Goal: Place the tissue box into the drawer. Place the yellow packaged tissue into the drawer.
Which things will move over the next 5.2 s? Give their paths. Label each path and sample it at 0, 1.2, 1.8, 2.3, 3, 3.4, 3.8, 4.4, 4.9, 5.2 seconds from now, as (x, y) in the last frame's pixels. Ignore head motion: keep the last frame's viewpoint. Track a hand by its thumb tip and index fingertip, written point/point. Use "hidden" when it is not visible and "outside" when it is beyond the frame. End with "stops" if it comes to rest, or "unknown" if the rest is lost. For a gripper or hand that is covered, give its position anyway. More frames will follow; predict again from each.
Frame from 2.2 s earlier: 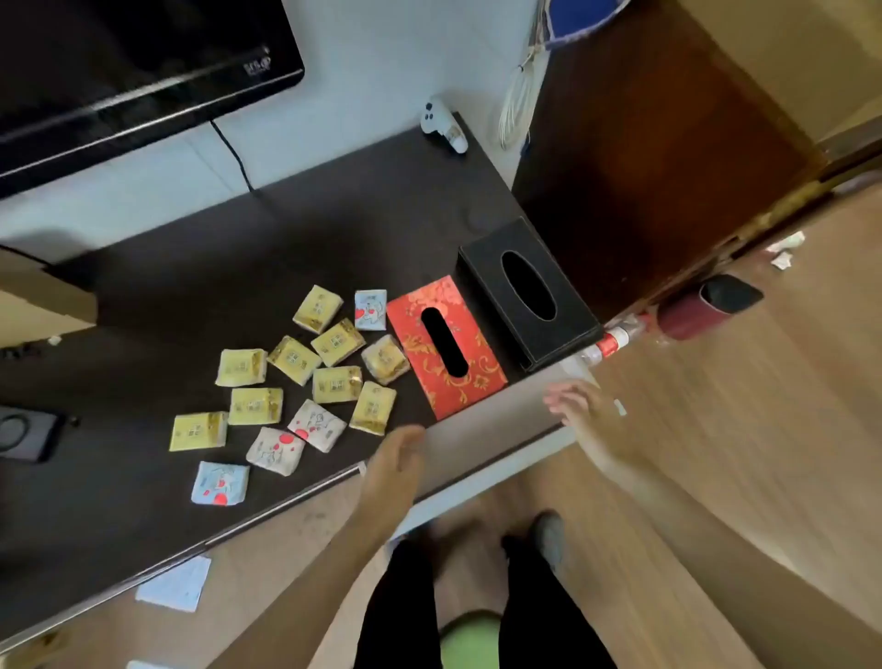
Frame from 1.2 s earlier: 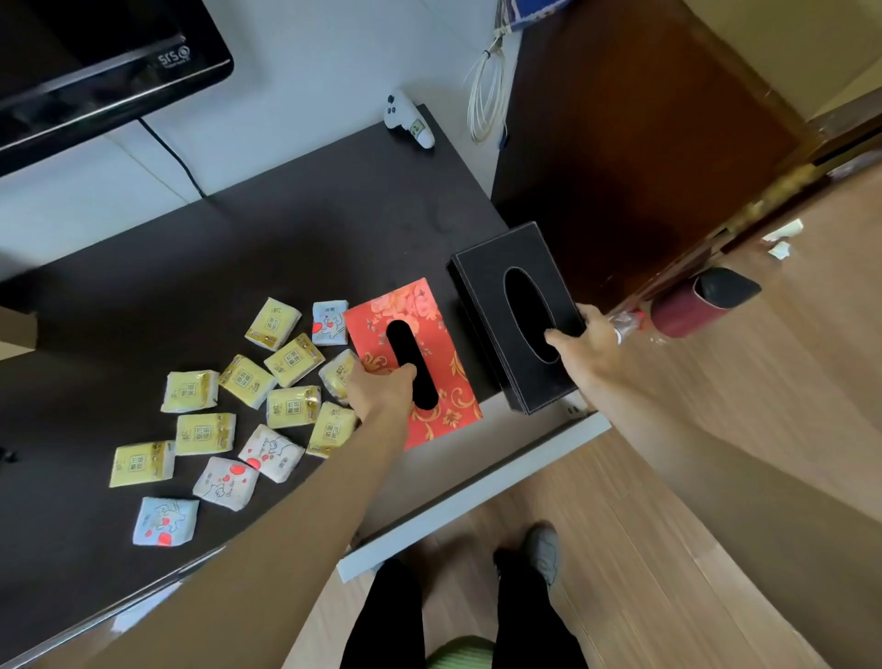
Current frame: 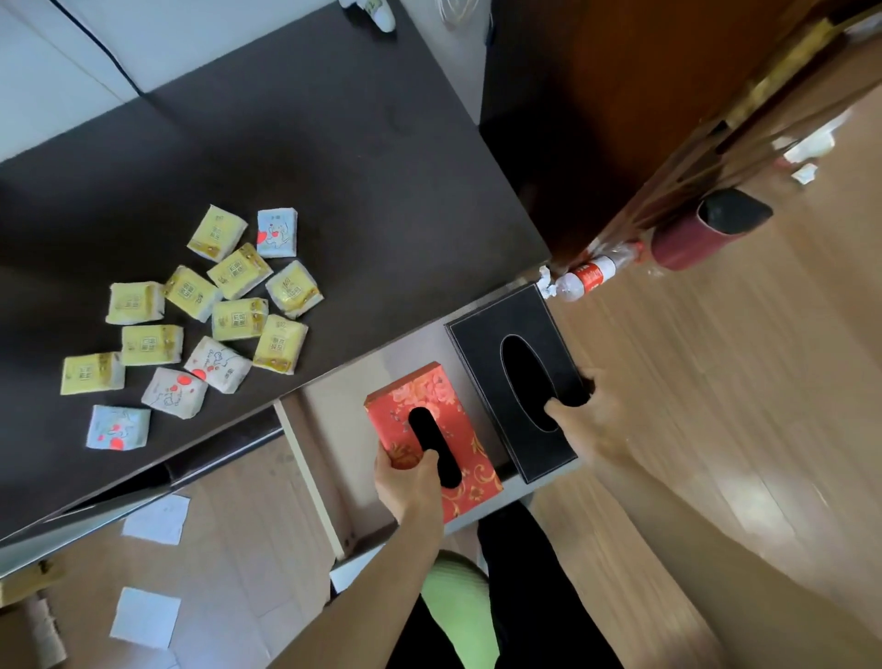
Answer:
red patterned tissue box: (433, 444) (457, 432) (459, 434) (469, 441) stops
yellow tissue pack: (280, 343) (280, 343) (280, 343) (280, 343) (200, 343) (212, 386) (279, 433) (368, 417) (372, 419) (361, 410)
yellow tissue pack: (240, 270) (240, 270) (240, 270) (240, 270) (236, 273) (244, 284) (339, 354) (389, 383) (381, 374) (385, 383)
left hand: (432, 459)/(410, 438) (447, 431)/(390, 385) (435, 418)/(401, 390) (262, 377)/(268, 362) (211, 350)/(189, 347) (203, 394)/(191, 384) (268, 445)/(259, 407) (355, 428)/(368, 396) (366, 433)/(364, 402) (356, 428)/(347, 401)
right hand: (547, 404)/(569, 376) (543, 414)/(573, 386) (524, 400)/(511, 371) (331, 317)/(324, 310) (237, 271)/(231, 254) (250, 293)/(237, 260) (315, 373)/(318, 326) (368, 406)/(382, 369) (356, 408)/(371, 381) (360, 418)/(370, 391)

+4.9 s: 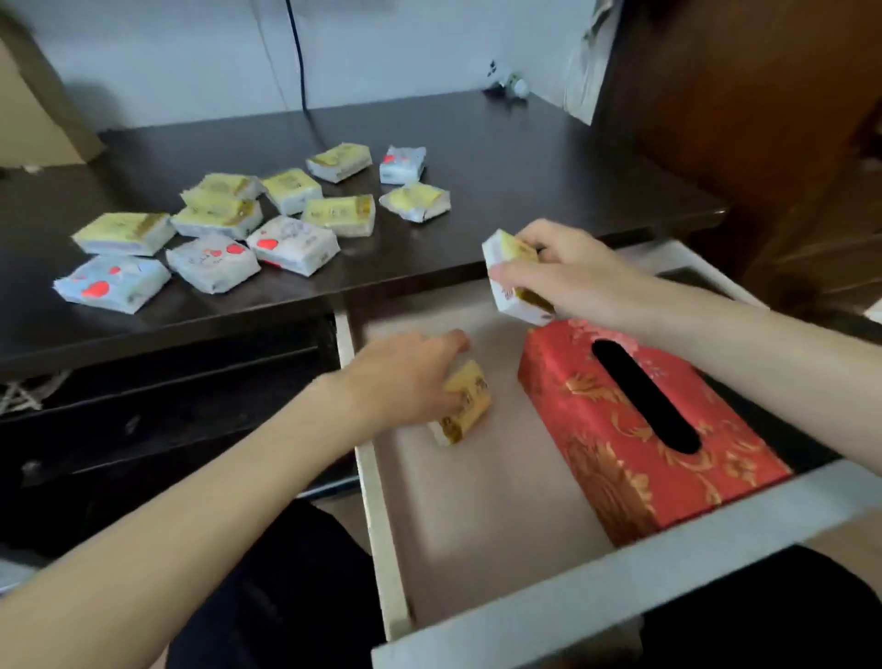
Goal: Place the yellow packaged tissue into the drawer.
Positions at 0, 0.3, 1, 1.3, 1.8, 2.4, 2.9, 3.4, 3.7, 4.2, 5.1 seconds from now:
yellow tissue pack: (462, 401) (445, 389) (437, 394) (446, 383) stops
yellow tissue pack: (517, 273) (512, 301) (485, 375) (487, 374) (487, 371) stops
yellow tissue pack: (216, 218) (216, 218) (216, 218) (216, 218) (216, 218) (216, 218) (216, 218) (241, 210) (241, 204) (266, 191) (409, 241)
yellow tissue pack: (292, 190) (292, 190) (292, 190) (292, 190) (292, 190) (292, 190) (292, 190) (289, 189) (285, 180) (371, 185) (475, 212)
left hand: (462, 392)/(464, 350) (447, 384)/(438, 348) (443, 427)/(431, 370) (459, 416)/(438, 364) (460, 417)/(441, 360) (338, 280)/(335, 258) (213, 215)/(202, 202) (247, 228)/(225, 198) (245, 216)/(219, 182) (292, 232)/(258, 120) (408, 275)/(415, 179)
right hand: (493, 267)/(508, 265) (486, 303)/(499, 290) (514, 407)/(470, 339) (492, 405)/(487, 367) (496, 400)/(483, 366) (398, 267)/(393, 266) (287, 157)/(278, 163) (308, 201)/(273, 177) (298, 202)/(275, 164) (369, 230)/(346, 139) (459, 164)/(501, 216)

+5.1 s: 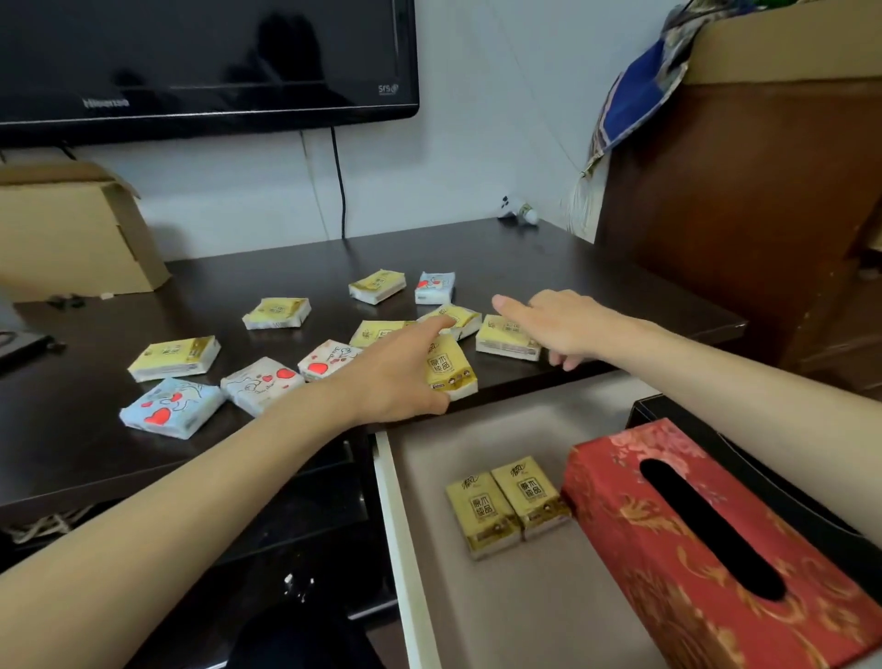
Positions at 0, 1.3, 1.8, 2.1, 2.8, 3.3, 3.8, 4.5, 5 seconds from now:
yellow tissue pack: (449, 367) (516, 596) (528, 593) (520, 594) (533, 598) (521, 575) stops
yellow tissue pack: (509, 337) (580, 560) (572, 569) (575, 569) (585, 576) (578, 564) stops
yellow tissue pack: (277, 313) (277, 313) (277, 313) (277, 313) (277, 313) (277, 313) (277, 313) (292, 317) (297, 318)
left hand: (450, 399)/(454, 311) (546, 636)/(525, 527) (556, 623)/(524, 516) (524, 588)/(487, 527) (540, 588)/(512, 522) (467, 440)/(448, 450) (284, 308)/(286, 302) (294, 300)/(285, 309) (309, 327)/(287, 309)
right hand: (494, 298)/(533, 340) (586, 605)/(543, 507) (576, 611)/(543, 509) (561, 585)/(526, 489) (571, 585)/(566, 521) (516, 425)/(515, 430) (382, 308)/(365, 309) (372, 315)/(366, 309) (370, 348)/(363, 315)

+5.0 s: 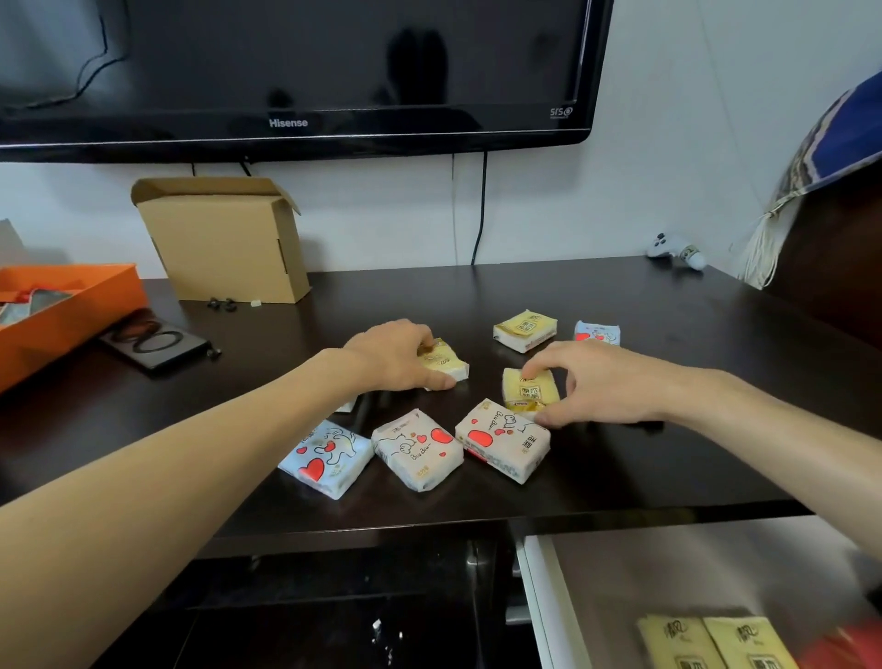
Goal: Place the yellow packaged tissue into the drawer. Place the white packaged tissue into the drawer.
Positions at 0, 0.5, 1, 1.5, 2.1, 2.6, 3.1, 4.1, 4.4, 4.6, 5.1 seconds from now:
yellow tissue pack: (444, 361) (456, 358) (465, 364) (597, 458) outside outside outside outside stops
yellow tissue pack: (529, 390) (530, 384) (523, 379) (672, 443) outside outside outside outside stops
white cartoon tissue pack: (418, 448) (418, 448) (418, 448) (418, 448) (418, 448) (418, 448) (418, 448) (418, 448) (418, 448) (424, 448) (465, 460)
white cartoon tissue pack: (502, 439) (502, 439) (502, 439) (502, 439) (502, 439) (502, 439) (502, 439) (502, 439) (502, 439) (495, 436) (544, 456)
left hand: (458, 374)/(431, 347) (445, 380)/(451, 350) (470, 384)/(469, 342) (636, 515)/(579, 434) outside outside outside (534, 535)/(540, 543) (370, 433)/(364, 415) (429, 470)/(406, 434) (476, 507)/(480, 416)
right hand: (531, 415)/(519, 370) (525, 404)/(527, 366) (521, 405)/(518, 362) (667, 496)/(660, 425) outside outside outside (626, 477)/(625, 492) (481, 441)/(473, 399) (496, 464)/(479, 415) (551, 518)/(527, 397)

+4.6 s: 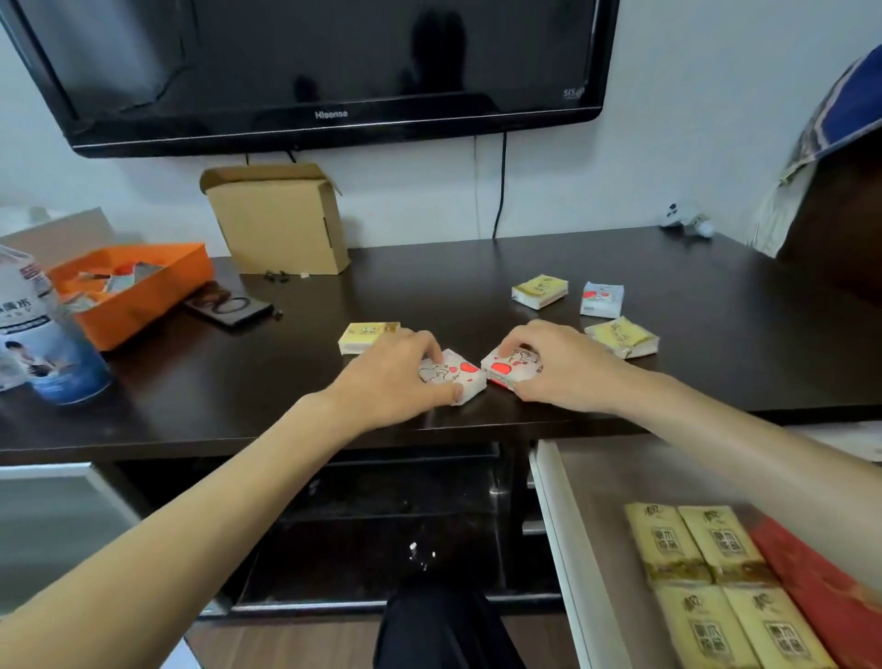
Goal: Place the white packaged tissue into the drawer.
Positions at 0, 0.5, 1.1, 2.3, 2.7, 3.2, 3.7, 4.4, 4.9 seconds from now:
white cartoon tissue pack: (455, 375) (487, 384) (504, 382) (496, 378) (509, 374) (515, 376) (607, 438) (676, 532) (677, 534)
white cartoon tissue pack: (511, 367) (550, 379) (571, 376) (579, 386) (593, 372) (600, 376) (672, 396) (734, 530) (743, 535)
left hand: (460, 387)/(440, 364) (496, 415)/(499, 349) (533, 392)/(500, 340) (493, 401)/(477, 364) (477, 380)/(507, 357) (526, 405)/(515, 344) (636, 486)/(621, 395) (698, 575)/(683, 497) (709, 569)/(686, 478)
right hand: (512, 387)/(498, 351) (554, 421)/(537, 336) (558, 396)/(577, 345) (576, 402)/(575, 365) (589, 385)/(590, 351) (606, 365)/(582, 328) (669, 431)/(638, 355) (749, 570)/(690, 485) (742, 571)/(688, 464)

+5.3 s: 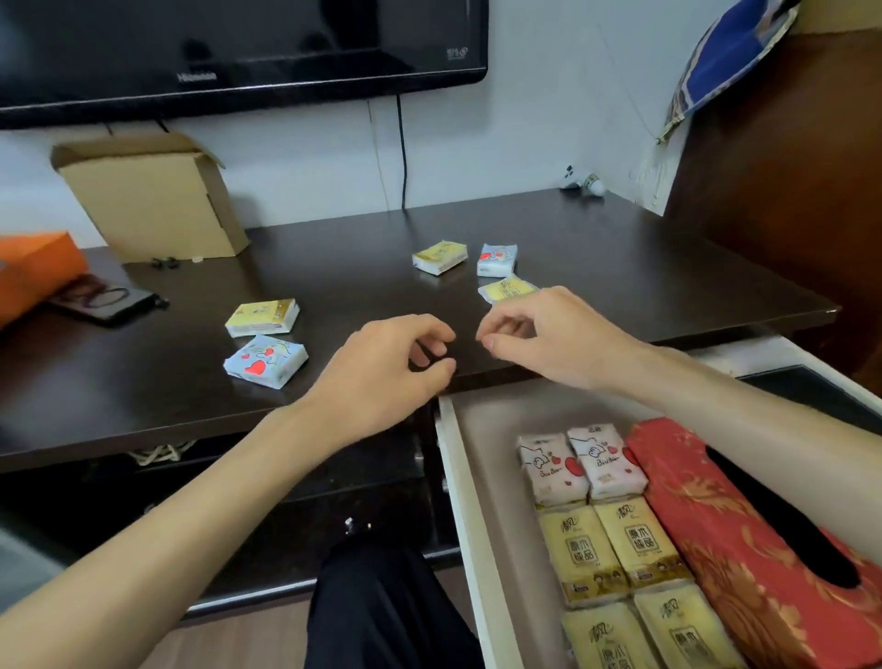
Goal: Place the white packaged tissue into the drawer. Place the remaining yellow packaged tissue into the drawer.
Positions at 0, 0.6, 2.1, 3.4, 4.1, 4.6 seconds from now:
light blue cartoon tissue pack: (265, 361) (324, 344) (557, 462) (577, 541) stops
light blue cartoon tissue pack: (496, 259) (488, 259) (633, 456) (640, 529) stops
left hand: (453, 360)/(458, 336) (325, 365)/(300, 314) (579, 514)/(565, 419) (607, 592)/(582, 457) (538, 449)/(523, 399) (309, 305)/(268, 287)
right hand: (488, 341)/(480, 347) (466, 284)/(478, 257) (636, 505)/(593, 412) (665, 588)/(593, 456) (567, 398)/(550, 370) (443, 269)/(444, 253)

